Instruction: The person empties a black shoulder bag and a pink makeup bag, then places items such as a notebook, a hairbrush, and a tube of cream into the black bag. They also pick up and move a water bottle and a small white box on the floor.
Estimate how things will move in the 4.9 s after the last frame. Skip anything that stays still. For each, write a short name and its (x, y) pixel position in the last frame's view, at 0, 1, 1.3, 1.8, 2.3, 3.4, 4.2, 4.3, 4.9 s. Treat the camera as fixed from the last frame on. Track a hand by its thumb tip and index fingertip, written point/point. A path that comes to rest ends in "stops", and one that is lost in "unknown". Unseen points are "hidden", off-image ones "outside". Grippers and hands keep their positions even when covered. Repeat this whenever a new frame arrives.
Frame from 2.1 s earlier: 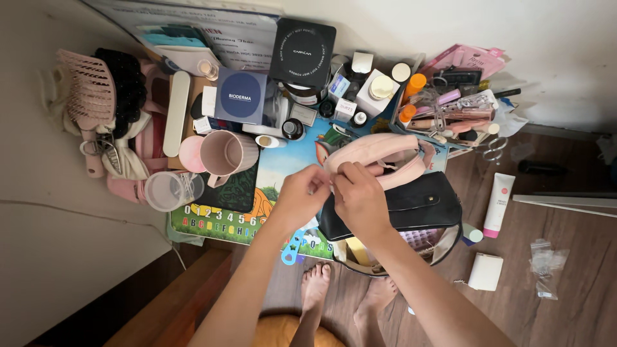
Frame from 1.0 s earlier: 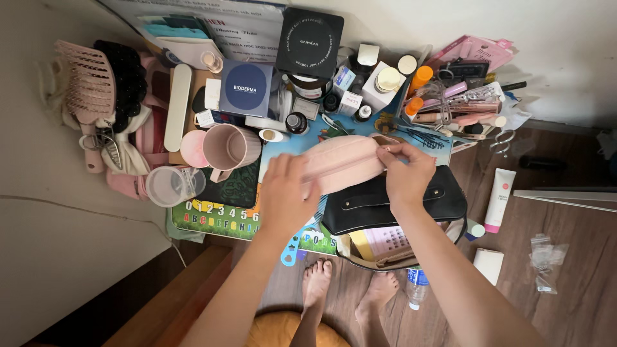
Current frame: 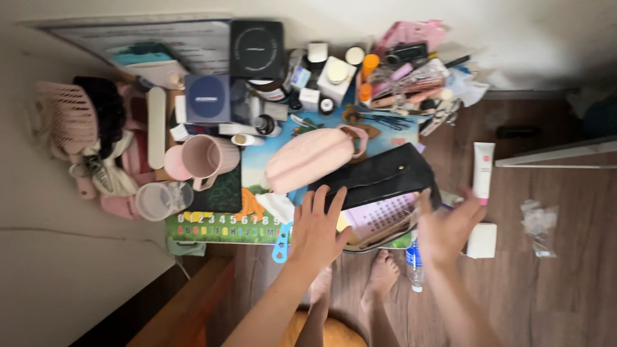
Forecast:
black leather bag: (374, 191) (416, 216) (418, 197) (438, 175) (458, 187) (405, 205) (413, 196) (413, 195) (408, 190)
pale green bottle: (460, 202) (460, 202) (460, 202) (460, 202) (483, 201) (416, 207) (400, 211) stops
left hand: (346, 226)/(343, 187) (372, 240)/(386, 214) (371, 222)/(384, 193) (392, 218)/(399, 204) (407, 211)/(409, 200) (398, 229)/(391, 207) (385, 238)/(394, 211) (386, 236)/(391, 215) (375, 225)/(382, 201)
right hand: (423, 196)/(453, 188) (396, 238)/(390, 232) (392, 218)/(385, 220) (460, 208)/(473, 188) (486, 213)/(494, 199) (427, 225)/(427, 226) (460, 230)/(446, 225) (427, 246)/(423, 237) (384, 220)/(373, 231)

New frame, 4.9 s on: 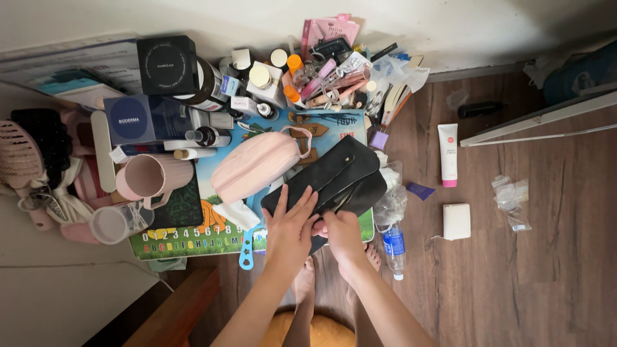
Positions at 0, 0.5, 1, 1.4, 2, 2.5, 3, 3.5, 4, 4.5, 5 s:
black leather bag: (328, 187) (325, 183) (326, 185) (321, 187) (323, 188) (324, 190) (320, 189) (321, 195) (318, 196) (332, 198) (339, 195)
left hand: (312, 223)/(317, 199) (306, 237)/(328, 204) (312, 239)/(326, 220) (313, 228)/(316, 223) (312, 225)/(314, 223) (312, 226)/(315, 223) (312, 226)/(314, 223) (350, 227)/(351, 209) (377, 197)/(372, 196) (291, 231)/(290, 222) (296, 238)/(289, 237)
right hand: (327, 217)/(318, 228) (333, 212)/(325, 226) (337, 218)/(330, 229) (389, 174)/(386, 172) (381, 156)/(372, 149) (386, 160)/(383, 156) (372, 212)/(358, 202) (382, 200)/(380, 196) (380, 208)/(369, 187) (391, 190)/(381, 184) (315, 237)/(306, 217)

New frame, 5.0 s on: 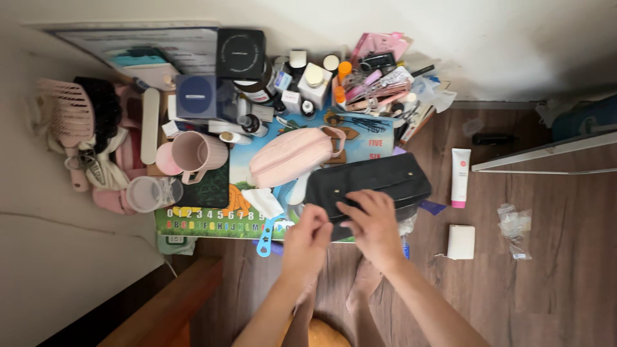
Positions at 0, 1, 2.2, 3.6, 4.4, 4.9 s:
pink makeup pouch: (291, 157) (290, 153) (299, 174) (304, 185) stops
black leather bag: (367, 191) (388, 217) (354, 194) (360, 187) stops
blue comb: (269, 227) (269, 227) (269, 227) (271, 230) (318, 178) (325, 204)
crumpled white tissue: (262, 201) (262, 201) (262, 201) (226, 191) (283, 283) (291, 251)
left hand: (327, 223)/(322, 221) (284, 174)/(272, 144) (316, 201)/(271, 160) (215, 199)/(215, 176) (270, 287)/(285, 275) (290, 275)/(305, 253)
right hand: (345, 224)/(340, 204) (400, 212)/(407, 217) (339, 183)/(373, 155) (261, 231)/(259, 225) (293, 181)/(319, 183) (287, 177)/(298, 189)

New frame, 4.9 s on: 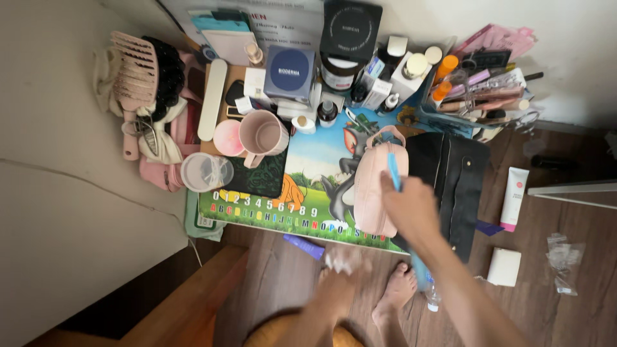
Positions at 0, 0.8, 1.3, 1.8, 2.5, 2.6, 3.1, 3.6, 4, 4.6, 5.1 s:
blue comb: (407, 217) (303, 179) stops
crumpled white tissue: (342, 260) (335, 253) (477, 312) (548, 342) (524, 308) (519, 308) hidden hidden hidden hidden outside
clear drawstring bag of cotton pads: hidden hidden (455, 228) (455, 228) (455, 228) (471, 226) (611, 280) (596, 253) (553, 236) (555, 190) (614, 163)
white plastic bag: (526, 115) (526, 115) (526, 115) (526, 115) (526, 115) (526, 115) (526, 115) (526, 115) (519, 111) (539, 276) (531, 303)
left hand: (347, 288)/(363, 265) (326, 266)/(327, 238) (445, 284)/(454, 262) (523, 310)/(518, 304) (516, 296)/(504, 295) (509, 293)/(500, 293) (569, 306)/(557, 274) (585, 268)/(565, 248) (536, 245)/(516, 239) (554, 224)/(528, 201) (599, 189)/(602, 194)
right hand: (379, 180)/(384, 196) (341, 200)/(340, 188) (520, 324)/(508, 312) (599, 329)/(584, 318) (470, 256)/(478, 245) (482, 257)/(479, 251) (611, 314)/outside outside (524, 137)/(529, 111) (584, 279)/(583, 273) (592, 211)/outside

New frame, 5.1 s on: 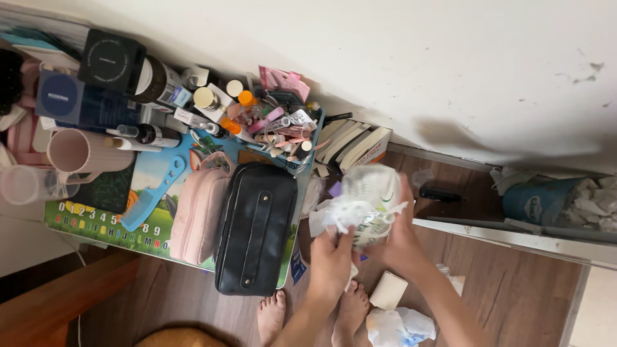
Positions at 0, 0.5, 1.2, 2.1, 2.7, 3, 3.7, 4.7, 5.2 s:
crumpled white tissue: (351, 276) (340, 292) (327, 312) (320, 287) (340, 285) (370, 304) hidden (322, 327) (353, 295)
clear drawstring bag of cotton pads: (366, 204) (368, 169) (347, 149) (355, 154) stops
small lilac jar: (335, 190) (335, 190) (335, 190) (335, 190) (339, 190) (349, 205) (305, 181) (304, 176) (304, 176)
water bottle with blue label: (325, 297) (325, 297) (325, 297) (325, 297) (325, 297) (325, 297) (325, 297) (323, 293) (350, 258)
left hand: (350, 228)/(357, 233) (363, 225)/(351, 207) (326, 278)/(325, 273) (315, 296)/(322, 281) (331, 292)/(338, 281) (362, 309)/(367, 299) (352, 310)/(358, 300) (340, 317)/(317, 308) (356, 267)/(362, 276)
right hand: (357, 248)/(398, 182) (358, 192)/(373, 162) (317, 176)/(336, 131) (370, 262)/(373, 253) (336, 206)/(333, 200) (337, 223)/(335, 216) (303, 220)/(300, 208) (362, 325)/(355, 316) (362, 313)/(376, 285)

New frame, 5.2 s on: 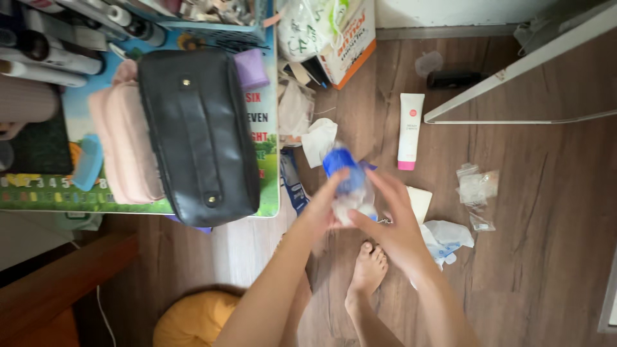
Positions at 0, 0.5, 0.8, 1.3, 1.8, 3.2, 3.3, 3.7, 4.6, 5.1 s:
crumpled white tissue: (349, 209) (327, 182) (329, 167) (332, 149) (329, 138) (317, 166) (317, 167) (321, 217) (339, 193) (347, 198)
water bottle with blue label: (345, 175) (379, 95) (384, 110) (386, 110) (395, 108) (316, 85) (319, 88) (322, 92) stops
flat white wipe: (319, 141) (319, 141) (323, 132) (333, 165) (338, 153) (335, 183) (336, 185) (345, 231) (363, 211) (374, 219)
white cream tube with pink cap: (410, 131) (410, 131) (410, 131) (410, 131) (410, 131) (410, 131) (410, 131) (410, 131) (403, 123) (364, 73)
left hand: (344, 171)/(359, 186) (319, 176)/(325, 175) (320, 144)/(321, 131) (325, 148)/(327, 142) (326, 158)/(327, 154) (323, 176)/(322, 167) (322, 178)/(321, 169) (334, 222)/(329, 213) (348, 201)/(346, 192) (362, 210)/(356, 200)
right hand: (355, 218)/(369, 178) (375, 104)/(393, 76) (382, 114)/(399, 91) (385, 116)/(400, 90) (394, 116)/(408, 93) (305, 89)/(317, 61) (304, 93)/(320, 61) (343, 90)/(355, 72) (388, 143)/(412, 137) (348, 91)/(356, 71)

